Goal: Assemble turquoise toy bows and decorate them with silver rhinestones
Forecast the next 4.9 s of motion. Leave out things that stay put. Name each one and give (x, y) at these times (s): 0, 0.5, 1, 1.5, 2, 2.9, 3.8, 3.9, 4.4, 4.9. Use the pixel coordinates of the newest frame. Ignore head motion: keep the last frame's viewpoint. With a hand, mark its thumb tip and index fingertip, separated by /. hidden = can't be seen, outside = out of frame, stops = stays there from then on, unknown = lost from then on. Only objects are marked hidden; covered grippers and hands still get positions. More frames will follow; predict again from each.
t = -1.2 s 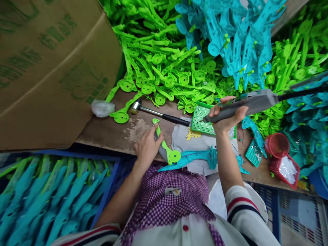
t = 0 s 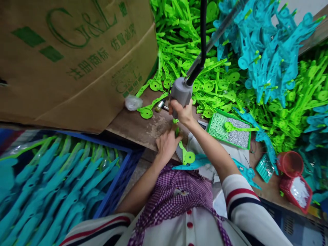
gray electric screwdriver: (180, 94) (229, 84) (253, 124) (252, 121) (219, 117) (192, 122) (253, 122) (253, 121) (252, 119) (251, 120)
turquoise toy bow body: (208, 161) (208, 161) (222, 165) (226, 161) (227, 159) (223, 158) (229, 161) stops
green plastic bow limb: (182, 146) (183, 139) (185, 137) (190, 136) (190, 139) (188, 144) (192, 136) stops
left hand: (180, 134)/(177, 125) (181, 128)/(178, 119) (182, 162)/(189, 153) (189, 162)/(195, 152) (192, 162)/(196, 152) (192, 163)/(194, 153) (189, 160)/(197, 152) stops
right hand: (167, 98)/(171, 105) (223, 91)/(202, 92) (255, 123)/(239, 120) (254, 122)/(239, 118) (218, 127)/(202, 118) (178, 132)/(183, 132) (254, 120)/(239, 119) (255, 120)/(240, 118) (255, 118)/(239, 117) (252, 118)/(238, 117)

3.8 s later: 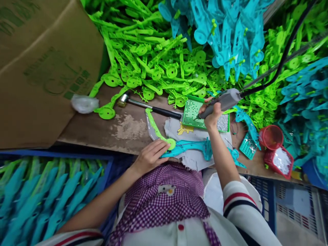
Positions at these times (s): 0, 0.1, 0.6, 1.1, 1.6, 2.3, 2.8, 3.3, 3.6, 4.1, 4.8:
gray electric screwdriver: (221, 103) (222, 101) (220, 100) (219, 101) (219, 101) (189, 133) (154, 132) (189, 136) (226, 128) (200, 106) (200, 106)
turquoise toy bow body: (205, 148) (204, 147) (204, 146) (203, 146) (204, 147) (203, 152) (203, 152) (203, 152) (200, 149) (193, 144) (194, 142)
green plastic bow limb: (157, 131) (157, 130) (155, 129) (155, 130) (155, 131) (148, 126) hidden hidden hidden (138, 129) (145, 133)
left hand: (167, 156)/(171, 146) (167, 156)/(171, 146) (166, 155)/(170, 145) (166, 155)/(171, 145) (166, 148)/(170, 144) (167, 140)/(168, 139) unknown
right hand: (216, 100)/(206, 102) (218, 100)/(206, 101) (217, 97)/(206, 100) (215, 98)/(205, 101) (213, 99)/(205, 102) (175, 154)/(159, 141) (136, 154)/(145, 147) (166, 149)/(163, 140) (214, 130)/(205, 122) (198, 134)/(206, 118) (227, 147)/(224, 147)

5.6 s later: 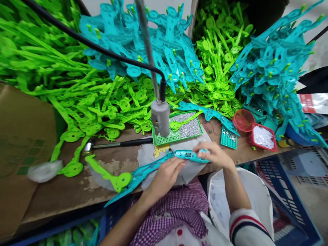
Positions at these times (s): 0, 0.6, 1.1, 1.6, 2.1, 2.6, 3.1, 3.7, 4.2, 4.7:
turquoise toy bow body: (169, 156) (168, 158) (169, 160) (171, 160) (175, 156) (185, 158) (190, 157) (201, 158) (185, 154) (187, 153)
green plastic bow limb: (184, 122) (185, 120) (217, 148) (205, 147) stops
left hand: (183, 164)/(189, 163) (173, 168)/(176, 167) (181, 163)/(185, 161) (180, 164)/(183, 162) (180, 164)/(187, 162) (197, 156)/(198, 155) (196, 157)/(198, 156) (202, 152)/(202, 152) (205, 159)/(206, 150) (205, 159)/(207, 151)
right hand: (195, 148)/(193, 148) (189, 124)/(186, 122) (210, 150)/(211, 150) (202, 153)/(203, 154) (197, 165)/(193, 161) (201, 153)/(200, 151) (200, 157)/(198, 155) (205, 154)/(204, 152) (210, 136)/(208, 136) (209, 135)/(208, 136)

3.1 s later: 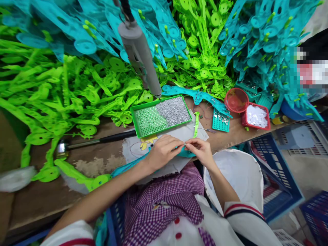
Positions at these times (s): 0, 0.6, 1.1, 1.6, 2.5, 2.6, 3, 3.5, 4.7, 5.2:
turquoise toy bow body: (146, 157) (157, 158) (156, 150) (155, 150) (161, 161) stops
left hand: (183, 147)/(185, 145) (189, 140)/(190, 140) (196, 147)/(197, 137) (196, 146)/(197, 138) (193, 125)/(195, 123) (192, 121)/(194, 123) (201, 126)/(202, 127) (189, 134)/(197, 129) (193, 134)/(194, 136) (196, 134)/(193, 136)
right hand: (187, 146)/(186, 144) (193, 141)/(192, 140) (199, 122)/(198, 122) stops

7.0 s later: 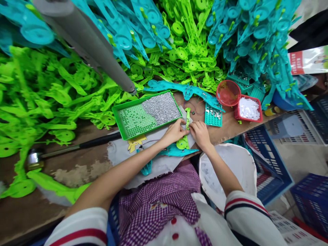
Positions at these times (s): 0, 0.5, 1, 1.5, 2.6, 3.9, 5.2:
left hand: (188, 132)/(186, 124) (188, 131)/(191, 126) (188, 131)/(189, 126) (188, 131)/(189, 126) (184, 132)/(187, 126) (186, 137)/(183, 139) (186, 138)/(184, 140)
right hand: (190, 128)/(188, 127) (194, 132)/(188, 126) (193, 128)/(188, 123) (192, 129)/(186, 123) (187, 134)/(186, 128) (188, 136)/(185, 135) (187, 134)/(185, 133)

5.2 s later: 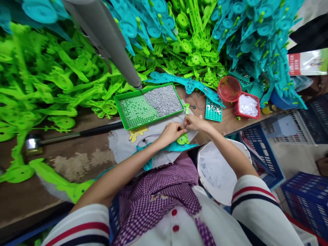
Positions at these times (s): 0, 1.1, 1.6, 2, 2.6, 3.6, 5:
turquoise toy bow body: (147, 161) (144, 154) (142, 151) (142, 152) (141, 152) (144, 162) (147, 161)
left hand: (186, 131)/(184, 132) (182, 137)/(186, 135) (181, 137)/(185, 135) (177, 138)/(180, 138) (170, 145)/(175, 145) (161, 143)/(169, 146) (168, 138)/(176, 136)
right hand: (187, 127)/(186, 125) (186, 125)/(185, 124) (186, 125)/(185, 124) (185, 132)/(183, 131) (184, 132)/(184, 132) (179, 147)/(172, 144) (195, 123)/(192, 119)

